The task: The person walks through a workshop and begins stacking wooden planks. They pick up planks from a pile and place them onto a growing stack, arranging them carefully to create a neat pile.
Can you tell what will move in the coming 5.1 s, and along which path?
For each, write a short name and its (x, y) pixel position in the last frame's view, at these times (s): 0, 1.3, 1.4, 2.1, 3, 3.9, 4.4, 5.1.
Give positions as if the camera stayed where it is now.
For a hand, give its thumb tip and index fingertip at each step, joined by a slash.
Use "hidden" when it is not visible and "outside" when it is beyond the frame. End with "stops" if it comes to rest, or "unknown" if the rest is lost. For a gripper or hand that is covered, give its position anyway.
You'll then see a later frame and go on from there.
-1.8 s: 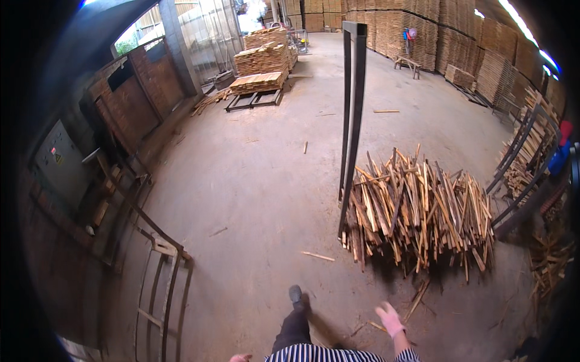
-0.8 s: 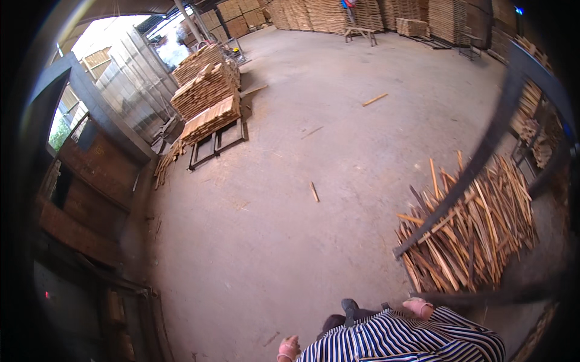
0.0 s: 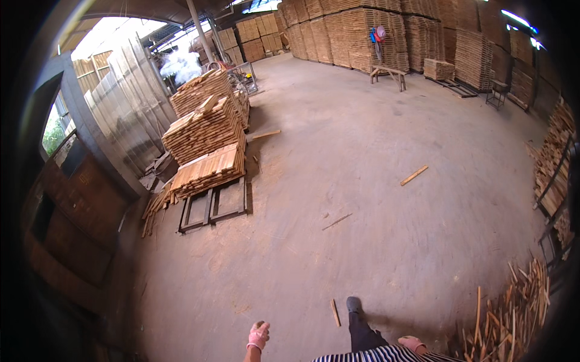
left hand: (270, 324)/(268, 322) (297, 168)/(297, 168) (300, 165)/(300, 166) (288, 107)/(286, 111) (280, 101)/(278, 103) (253, 82)/(250, 84) (256, 84)/(255, 87) (253, 86)/(253, 89)
right hand: (400, 338)/(401, 338) (367, 156)/(367, 160) (366, 150)/(367, 153) (335, 105)/(337, 108) (310, 87)/(312, 90) (292, 81)/(294, 83) (276, 79)/(279, 80) (247, 87)/(243, 88)

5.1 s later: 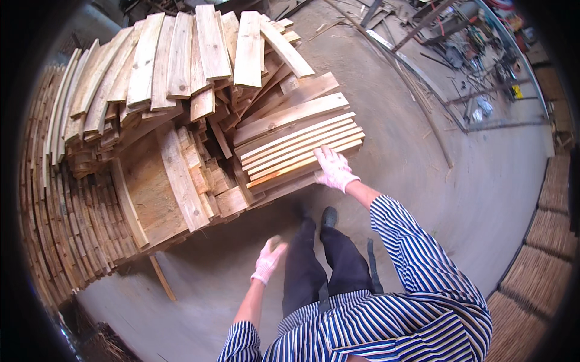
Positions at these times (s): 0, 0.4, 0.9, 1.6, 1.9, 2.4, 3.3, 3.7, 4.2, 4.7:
bundle of pale wooden planks: (302, 149) (306, 167) (306, 178) (330, 163) (278, 141) (169, 139) hidden hidden hidden (98, 83)
left hand: (283, 246)/(278, 238) (290, 172)/(303, 173) (288, 183)/(298, 178) (334, 178)/(314, 180) (281, 170)/(255, 171) (144, 172)/(153, 157) unknown
right hand: (319, 181)/(317, 151) (305, 158)/(305, 136) (311, 163)/(306, 146) (352, 145)/(332, 152) (325, 138)/(279, 122) (127, 138)/(130, 88) unknown

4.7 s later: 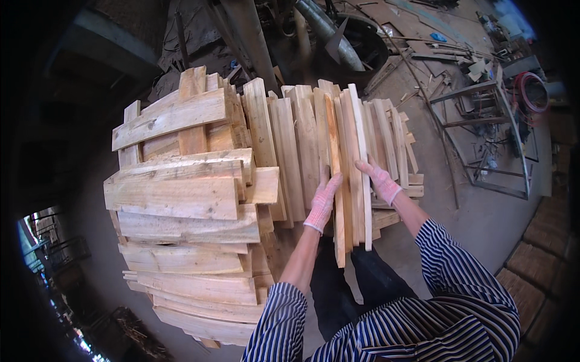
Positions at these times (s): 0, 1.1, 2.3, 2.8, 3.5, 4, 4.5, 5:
bundle of pale wooden planks: (349, 172) (311, 123) (342, 123) (337, 133) (324, 112) (314, 169) (339, 172) (284, 141)
left hand: (336, 177)/(320, 170) (347, 201)/(336, 207) (266, 150)/(255, 158) (277, 157)/(268, 159) (363, 211)/(321, 197) (355, 254)/(320, 230) (335, 269)/(301, 245) (327, 283)/(304, 270)
right hand: (356, 165)/(362, 158) (323, 138)/(333, 130) (347, 149)/(353, 144) (345, 152)/(347, 152) (337, 177)/(346, 163) (328, 202)/(327, 187) (313, 217)/(308, 199) (265, 189)/(279, 175)

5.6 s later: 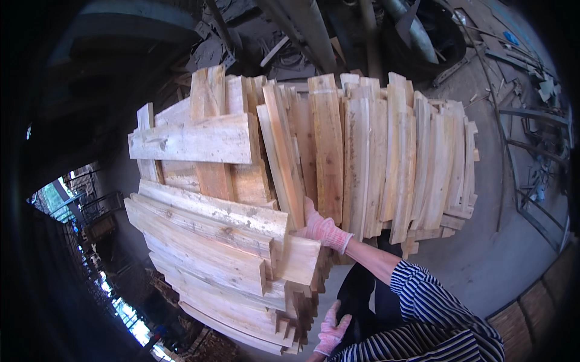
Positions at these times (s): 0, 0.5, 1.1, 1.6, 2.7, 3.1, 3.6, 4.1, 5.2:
bundle of pale wooden planks: (285, 167) (267, 130) (308, 136) (339, 184) (313, 318) stops
bunch of pinkish wooden planks: hidden hidden (219, 303) (219, 303) (221, 301) (225, 312) (175, 302) (161, 250) (155, 249)
wide plank with rough speckles: hidden hidden (235, 333) (235, 333) (235, 333) (235, 333) (235, 333) (235, 333) (253, 313)
wide pinkish plank: hidden hidden hidden (242, 338) (242, 338) (242, 338) (242, 338) (247, 336) (261, 324)
left hand: (351, 317)/(338, 302) (352, 318)/(341, 305) (360, 322)/(351, 313) (303, 350)/(305, 348) (236, 302)/(246, 290) (236, 325)/(242, 301) (206, 317)/(204, 280) (251, 328)/(253, 338) (251, 327)/(252, 324)
right hand: (286, 238)/(305, 198) (283, 197)/(299, 159) (342, 192)/(335, 188) (345, 187)/(341, 171) (234, 316)/(219, 279) (246, 337)/(228, 303) (181, 322)/(156, 268) (171, 245)/(135, 234) (237, 313)/(211, 301)

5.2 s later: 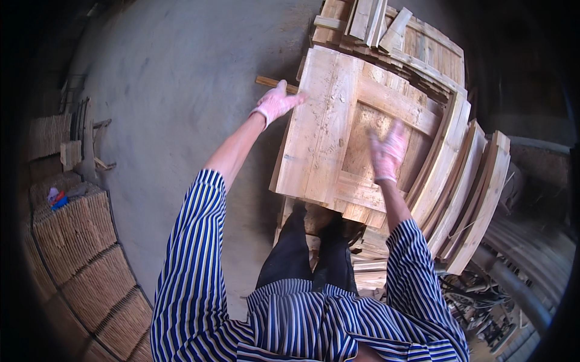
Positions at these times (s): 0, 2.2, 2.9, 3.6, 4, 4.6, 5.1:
wide plank with rough speckles: (333, 127) (361, 137) (338, 139) (319, 124) (323, 124) (353, 131) (369, 135)
wide pinkish plank: (304, 122) (322, 131) (304, 136) (294, 120) (296, 116) (323, 124) (341, 127)
yellowish plank with small knots: (441, 163) (422, 156) (418, 151) (417, 139) (420, 154) (401, 150) (289, 113)
tan wooden plank: hidden hidden hidden (453, 155) (442, 152) (442, 152) (404, 153)
left hand: (301, 103)/(285, 90) (253, 150)/(263, 152) (272, 178)/(275, 172) (293, 91)/(284, 100) (294, 88)/(293, 99) (327, 97)/(301, 90) (295, 84)/(288, 77)
right hand: (367, 132)/(400, 118) (414, 167)/(442, 146) (410, 169)/(436, 144) (399, 159)/(428, 146) (375, 155)/(401, 142) (381, 169)/(414, 161) (389, 154)/(407, 151)

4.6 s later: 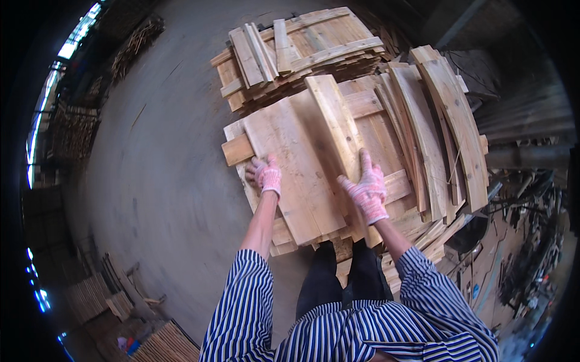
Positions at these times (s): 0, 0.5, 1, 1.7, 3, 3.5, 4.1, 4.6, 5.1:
yellowish plank with small knots: (344, 154) (250, 189) (260, 187) (251, 192) (254, 187) stops
pale greyish plank: (423, 136) (423, 136) (423, 136) (423, 136) (423, 146) (355, 154) stops
brown plank with large dark knot: hidden hidden hidden hidden hidden (416, 137) (381, 146) (390, 149) (390, 149)
left hand: (270, 154)/(251, 162) (236, 167)/(231, 163) (248, 166)/(235, 164) (244, 171)/(245, 171) (248, 171)/(245, 170) (245, 174)/(246, 174) (245, 167)/(247, 168) stops
right hand: (341, 181)/(366, 150) (341, 163)/(356, 146) (341, 143)/(355, 130) (323, 160)/(336, 141) (407, 143)/(425, 125) (358, 152)/(369, 133) (373, 154)/(380, 144) (403, 155)/(420, 127) (392, 152)/(398, 125)

